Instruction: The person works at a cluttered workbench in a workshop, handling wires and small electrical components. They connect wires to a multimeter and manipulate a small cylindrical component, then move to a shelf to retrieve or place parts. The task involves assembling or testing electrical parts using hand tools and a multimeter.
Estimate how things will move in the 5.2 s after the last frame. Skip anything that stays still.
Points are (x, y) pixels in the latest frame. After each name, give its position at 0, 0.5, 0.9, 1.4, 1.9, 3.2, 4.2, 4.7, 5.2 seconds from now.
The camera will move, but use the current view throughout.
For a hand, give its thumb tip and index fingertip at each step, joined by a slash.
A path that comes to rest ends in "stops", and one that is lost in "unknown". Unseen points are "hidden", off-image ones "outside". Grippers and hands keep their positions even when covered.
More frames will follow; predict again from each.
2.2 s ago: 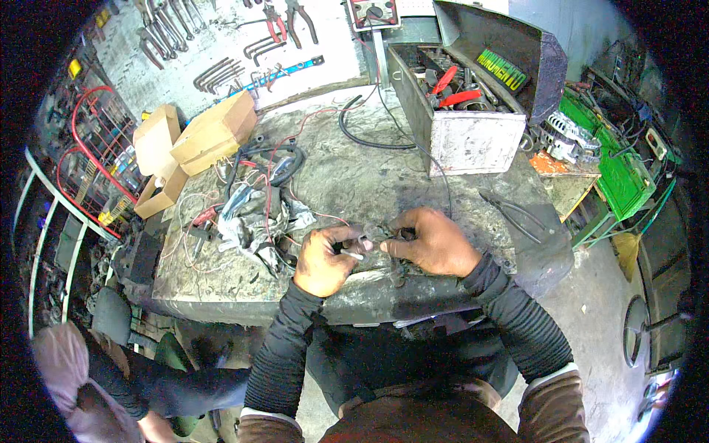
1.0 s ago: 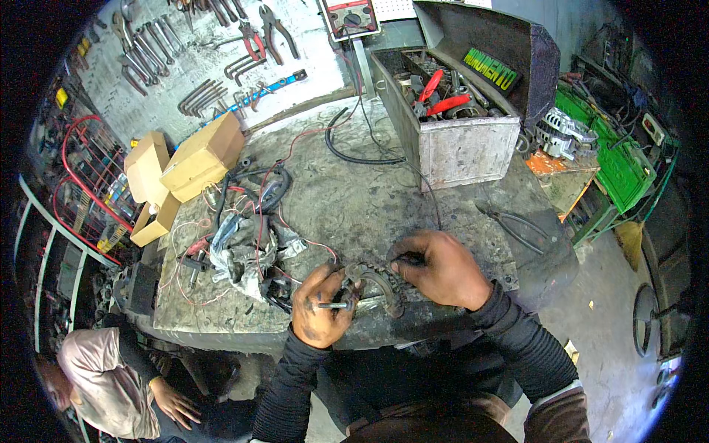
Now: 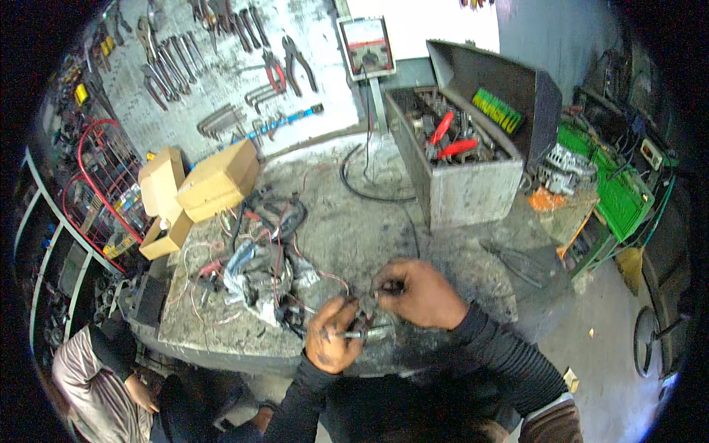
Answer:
horseshoe-shaped alternator rectifier plate: (373, 313) (375, 311) (383, 314) (380, 316) (374, 310) (378, 310) (371, 298) (363, 282) (434, 228)
multimeter probe with red lead: (353, 301) (351, 298) (350, 301) (351, 301) (350, 297) (350, 298) (339, 294) hidden hidden
multimeter probe with black lead: (391, 288) (383, 290) (428, 295) (411, 293) (402, 295) (410, 313) (406, 296) hidden hidden
white cigarette: (347, 334) (340, 332) (337, 330) (341, 336) (351, 328) (332, 319) (345, 277) (335, 275) outside
left hand: (358, 327)/(354, 306) (359, 324)/(351, 303) (360, 316)/(352, 301) (361, 317)/(356, 300) (356, 330)/(349, 303) (361, 312)/(350, 300) (365, 310)/(345, 290) (358, 269)/(352, 272) (390, 276)/(308, 232)
right hand: (380, 298)/(381, 287) (376, 299)/(376, 281) (417, 303)/(417, 293) (405, 303)/(407, 295) (395, 306)/(405, 292) (420, 341)/(408, 323) (419, 324)/(406, 307) (460, 308)/(442, 282) (427, 265)/(430, 236)

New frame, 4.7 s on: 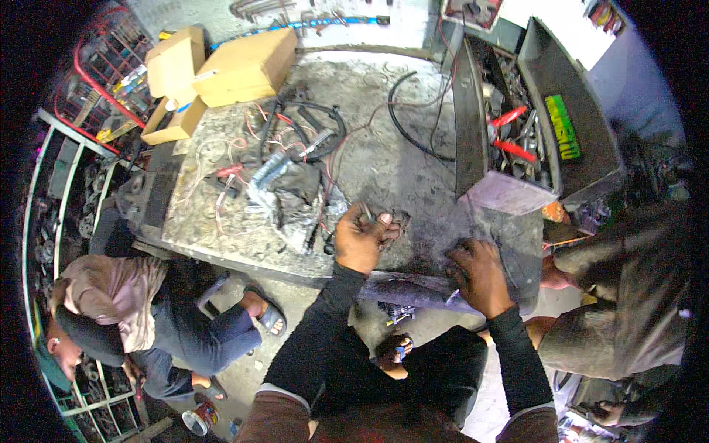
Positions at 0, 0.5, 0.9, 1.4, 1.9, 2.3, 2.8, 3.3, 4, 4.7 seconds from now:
horseshoe-shaped alternator rectifier plate: (390, 227) (483, 270) outside hidden hidden hidden hidden outside outside outside
white cigarette: (367, 212) (219, 374) outside hidden hidden hidden hidden hidden hidden hidden
left hand: (390, 215)/(382, 213) (456, 324)/(411, 268) outside outside outside outside outside outside outside outside
right hand: (456, 275)/(452, 250) (461, 272)/(469, 240) outside unknown

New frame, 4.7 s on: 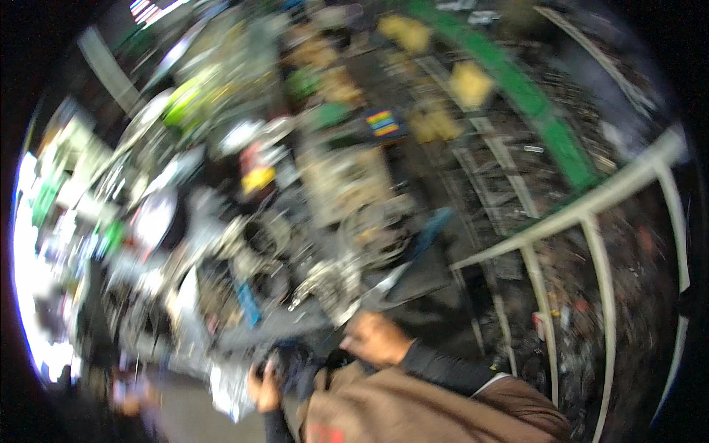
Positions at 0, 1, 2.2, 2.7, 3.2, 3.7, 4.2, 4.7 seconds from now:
left hand: (270, 364)/(265, 360) (276, 390)/(279, 384) (480, 330)/(480, 327) (486, 326)/(482, 322) (478, 325)/(474, 320) (455, 315)/(452, 307) (456, 337)/(458, 325) (488, 293)/(483, 290)
right hand: (344, 342)/(354, 334) (386, 431)/(405, 425) (459, 387)/(460, 386) (411, 406)/(408, 405) (432, 405)/(428, 401) (417, 422)/(416, 418) (382, 430)/(380, 423) (437, 414)/(436, 412)

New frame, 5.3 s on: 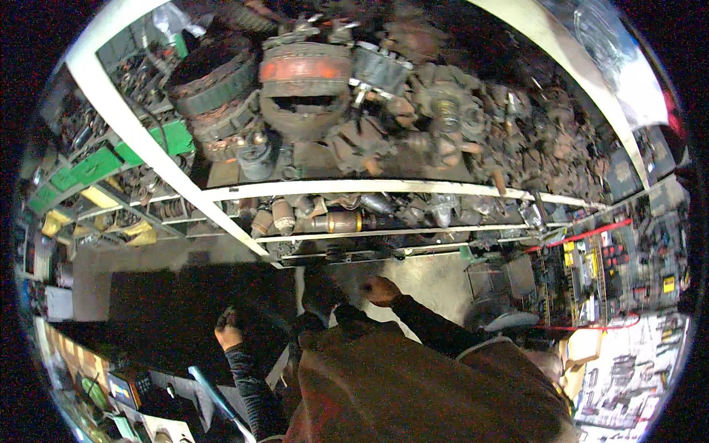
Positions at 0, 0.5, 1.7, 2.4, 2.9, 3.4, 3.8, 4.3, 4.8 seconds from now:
left hand: (233, 308)/(233, 305) (208, 284)/(206, 279) (138, 182)/(129, 166) (125, 185)/(108, 180) (155, 185)/(135, 189) (183, 190)/(160, 197) (190, 191)/(170, 201) (196, 191)/(175, 198) (191, 190)/(167, 196)
right hand: (363, 292)/(364, 289) (282, 289)/(279, 282) (369, 291)/(367, 284) (357, 286)/(357, 283) (360, 291)/(358, 286) (357, 290)/(355, 285) stops

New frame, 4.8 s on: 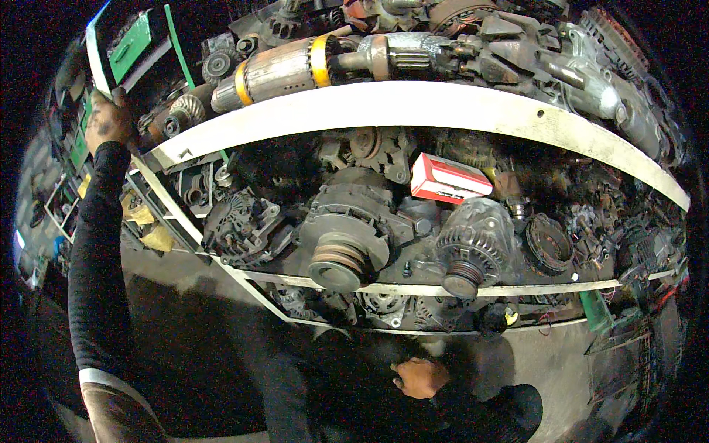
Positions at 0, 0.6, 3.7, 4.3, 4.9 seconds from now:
left hand: (119, 86)/(102, 96) (113, 97)/(97, 102) (123, 79)/(108, 61) (204, 194)/(184, 190) (194, 126)/(204, 127)
right hand: (396, 382)/(394, 368) (393, 384)/(393, 376) (432, 346)/(437, 337) outside/(389, 428) (246, 187)/(255, 194)

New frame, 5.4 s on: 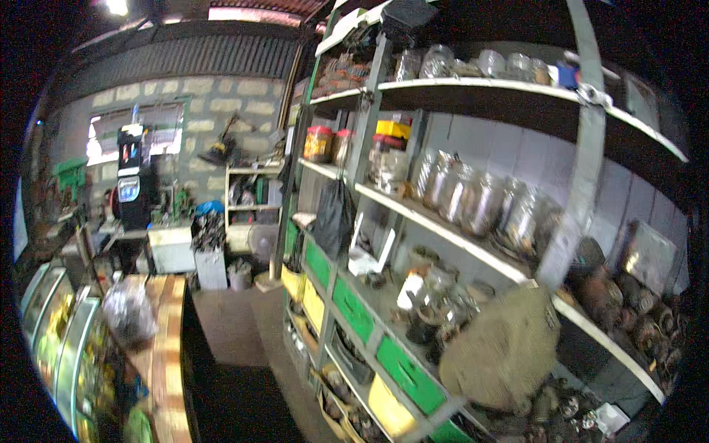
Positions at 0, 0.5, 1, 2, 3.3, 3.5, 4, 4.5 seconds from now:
left hand: outside (279, 350)/(283, 347) (276, 261)/(278, 257) (306, 243)/(316, 242) (252, 258)/(264, 258) (250, 258)/(262, 258) (251, 259)/(261, 259) (258, 268)/(264, 271)
right hand: outside (307, 338)/(310, 341) (280, 272)/(283, 275) (284, 286)/(289, 291) (223, 331)/(224, 334) (222, 329)/(224, 332) (218, 321)/(218, 325) (206, 332)/(207, 338)

